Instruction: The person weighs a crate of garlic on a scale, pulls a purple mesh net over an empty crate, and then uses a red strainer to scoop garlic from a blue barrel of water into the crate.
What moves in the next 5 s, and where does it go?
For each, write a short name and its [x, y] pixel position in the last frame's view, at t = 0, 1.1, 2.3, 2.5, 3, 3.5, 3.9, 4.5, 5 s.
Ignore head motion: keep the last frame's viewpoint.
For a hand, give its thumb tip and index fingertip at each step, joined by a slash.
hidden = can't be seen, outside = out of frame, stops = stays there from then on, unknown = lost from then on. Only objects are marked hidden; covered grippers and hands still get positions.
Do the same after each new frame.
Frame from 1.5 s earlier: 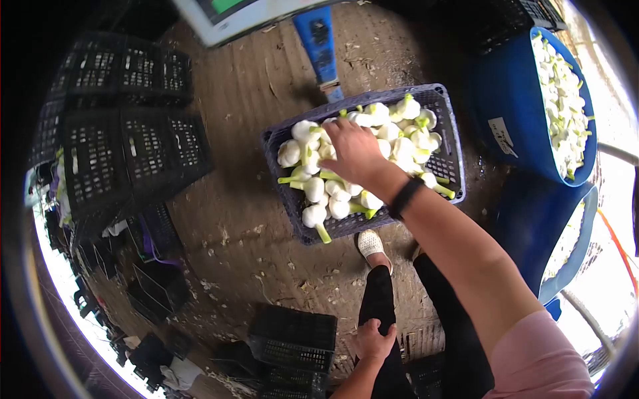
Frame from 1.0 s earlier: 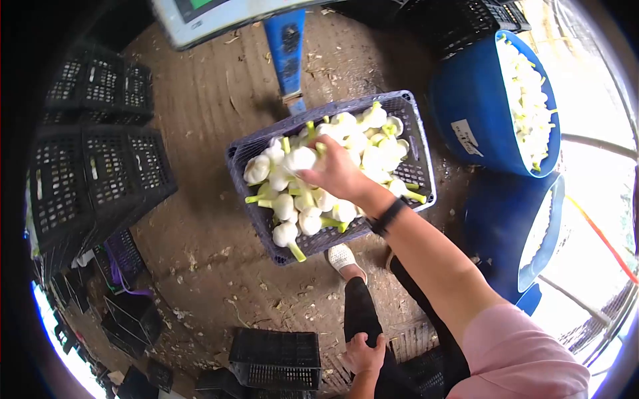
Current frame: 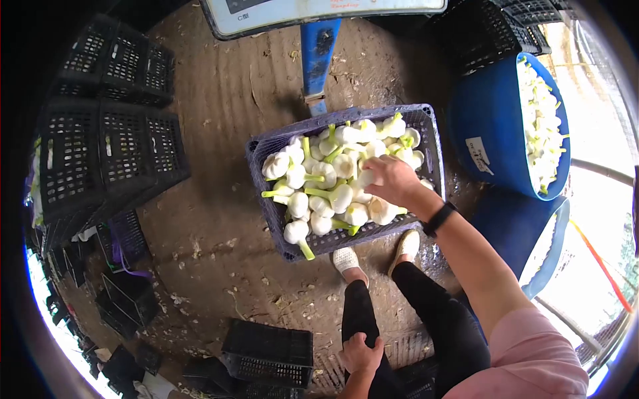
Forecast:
small garlic bulb with green stem: hidden [291, 168] [447, 303] [447, 319] [488, 333] [457, 359] [450, 345] [410, 291] [414, 279]
garlic bulb with green stem: [296, 232] [296, 232] [303, 235] [321, 235] [314, 227] stops
left hand: [378, 340]/[364, 338] [377, 342]/[364, 339] [307, 250]/[302, 251] [308, 248]/[305, 240] [387, 363]/[374, 350] [376, 364]/[362, 353] [367, 352]/[351, 344] [352, 197]/[343, 182] [385, 175]/[370, 147]
right hand: [368, 190]/[366, 167] [285, 178]/[281, 154] [460, 306]/[436, 290] [454, 322]/[437, 309] [497, 320]/[476, 324] [469, 346]/[444, 350] [459, 331]/[437, 337] [411, 277]/[402, 284] [416, 268]/[407, 274]

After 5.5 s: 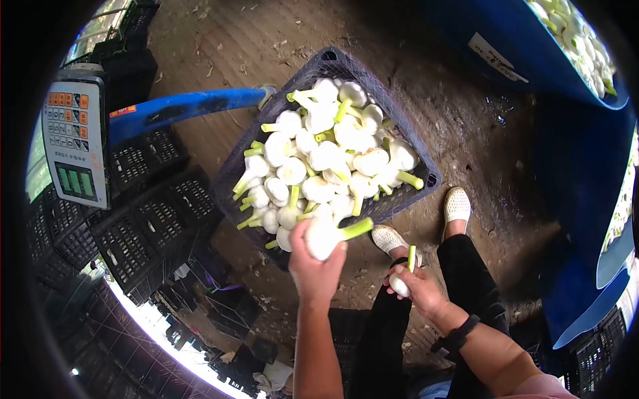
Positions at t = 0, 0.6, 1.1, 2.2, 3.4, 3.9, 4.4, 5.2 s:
large garlic bulb: [323, 237] [290, 184] stops
white garlic bulb: hidden hidden hidden hidden [264, 225] [264, 225] [262, 220] [328, 302]
left hand: [338, 242]/[304, 217] [358, 198]/[345, 170] [360, 187]/[360, 164] [366, 184]/[345, 159] [373, 368]/[361, 355] [299, 316]/[286, 306] [251, 219]/[235, 212] [288, 352]/[273, 342]
right hand: [399, 267]/[391, 275] [401, 266]/[396, 272] [401, 264]/[396, 269] [399, 257]/[391, 263] [437, 356]/[437, 339] [402, 288]/[407, 269] [390, 325]/[395, 314] [294, 291]/[294, 290]

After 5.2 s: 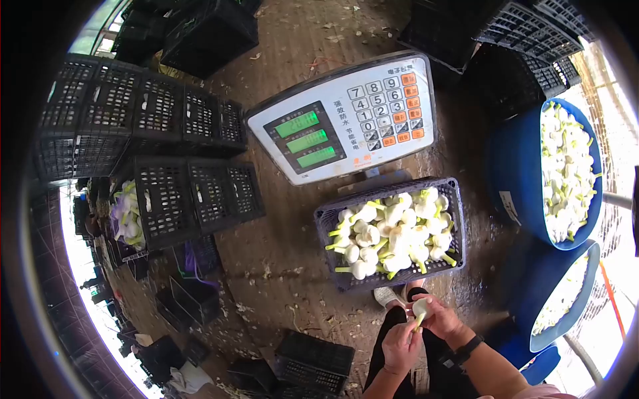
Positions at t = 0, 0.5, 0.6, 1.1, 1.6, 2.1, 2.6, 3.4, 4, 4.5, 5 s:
black crate of garlic: [390, 234] [390, 234] [390, 234] [390, 234] [390, 237] [392, 232] [390, 236] [237, 337] [97, 286] [116, 219] [108, 224]
purple mesh net: [379, 193] [379, 193] [379, 193] [379, 193] [382, 194] [386, 192] [386, 195] [229, 284] [85, 233] [150, 166] [143, 174]
left hand: [419, 329]/[416, 321] [405, 332]/[404, 326] [393, 324]/[392, 319] [330, 276]/[320, 272] [329, 266]/[321, 260] [361, 230]/[358, 218] [328, 241]/[324, 247] [171, 355]/[178, 354] [74, 331]/[80, 329] [77, 224]/[85, 230] [75, 228]/[82, 230]
right hand: [429, 296]/[414, 299] [418, 306]/[411, 308] [416, 303]/[406, 301] [464, 240]/[469, 229] [453, 218]/[460, 216] [453, 216]/[462, 213] [457, 215]/[456, 218] [229, 373]/[260, 349] unknown

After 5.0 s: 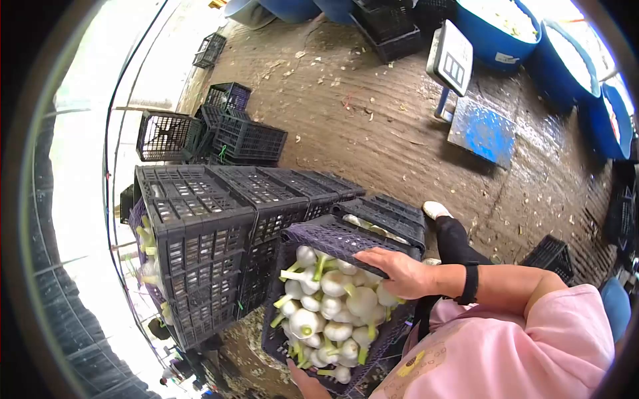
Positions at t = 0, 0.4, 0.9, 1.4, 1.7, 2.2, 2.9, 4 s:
black crate of garlic: [337, 307] [340, 298] [339, 302] [337, 291] stops
purple mesh net: [334, 239] [341, 232] [290, 273] [355, 256] stops
green plastic string: hidden hidden hidden hidden hidden hidden [355, 305] [390, 371]
left hand: [286, 358]/[297, 353] [290, 350]/[300, 347] [291, 376]/[299, 363] [465, 374]/[469, 373] [420, 390]/[423, 387] [396, 370]/[400, 367] [364, 303]/[361, 303] [379, 396]/[379, 395]
right hand: [390, 282]/[358, 255] [384, 269]/[355, 240] [385, 243]/[378, 238] [428, 223]/[424, 219] [445, 173]/[437, 172] [403, 171]/[401, 141] [410, 326]/[411, 312] [368, 388]/[367, 385]

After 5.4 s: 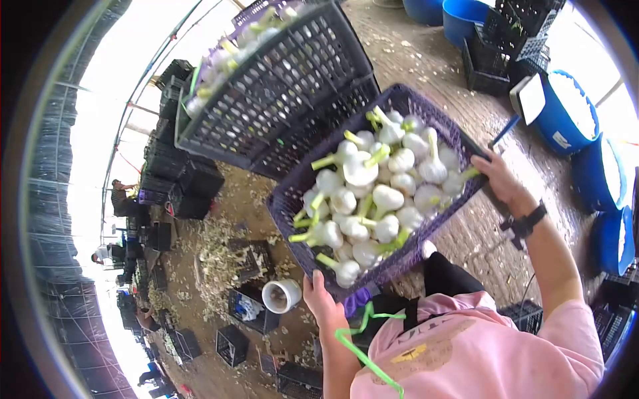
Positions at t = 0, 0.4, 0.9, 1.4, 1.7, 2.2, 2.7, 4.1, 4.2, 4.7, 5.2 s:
purple mesh net: [377, 192] [373, 192] [379, 201] [359, 226] [374, 183] [362, 186] [320, 122] [361, 147] [362, 147] [340, 166] [350, 169]
left hand: [317, 273]/[314, 265] [307, 262]/[299, 259] [323, 283]/[322, 281] [282, 289]/[285, 293] [237, 223]/[240, 231] [253, 212]/[259, 211] [276, 197]/[278, 198] [407, 170]/[392, 170] [409, 168]/[402, 161] [342, 141]/[338, 141] [310, 239]/[238, 227]
right hand: [474, 156]/[469, 158] [470, 167]/[464, 163] [485, 145]/[478, 135] [494, 130]/[485, 130] [431, 77]/[432, 95] [405, 77]/[404, 82] [388, 79]/[390, 79] [342, 121]/[341, 130] [344, 122]/[342, 130] [345, 125]/[340, 142] [345, 162]/[349, 162]

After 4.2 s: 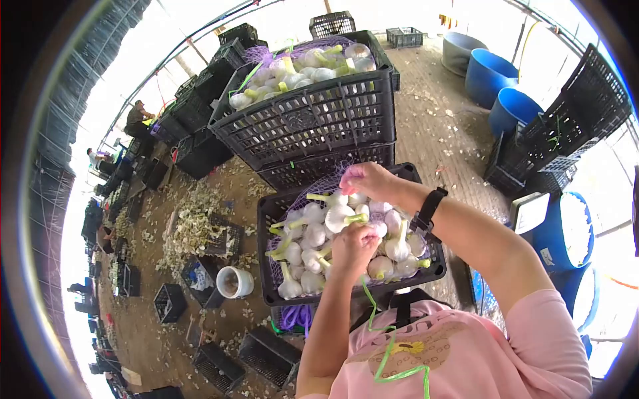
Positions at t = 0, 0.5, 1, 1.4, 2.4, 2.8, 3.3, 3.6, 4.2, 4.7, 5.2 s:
purple mesh net: [349, 207] [325, 216] [332, 220] [326, 227] [346, 213] [340, 201] [335, 203] [345, 201] [343, 199] [329, 222] [337, 229]
green plastic string: [384, 354] [384, 354] [384, 354] [384, 354] [384, 354] [384, 354] [301, 349] [323, 273] [331, 261] [398, 182] [422, 197]
left hand: [378, 240]/[375, 232] [335, 199]/[331, 197] [276, 262]/[230, 229] [344, 227]/[317, 195] [351, 185]/[353, 186] [189, 225]/[187, 198] [242, 298]/[247, 296] [309, 212]/[311, 213] [306, 269]/[307, 260] [399, 222]/[397, 207] [343, 262]/[346, 248]
right hand: [345, 182]/[341, 187] [341, 190]/[333, 198] [330, 214]/[334, 215] [319, 219]/[317, 215] [334, 223]/[325, 214] [324, 207]/[319, 219] [322, 204]/[325, 220] [328, 213]/[322, 200] [329, 207]/[325, 213] [330, 225]/[334, 231] [335, 233]/[329, 225]

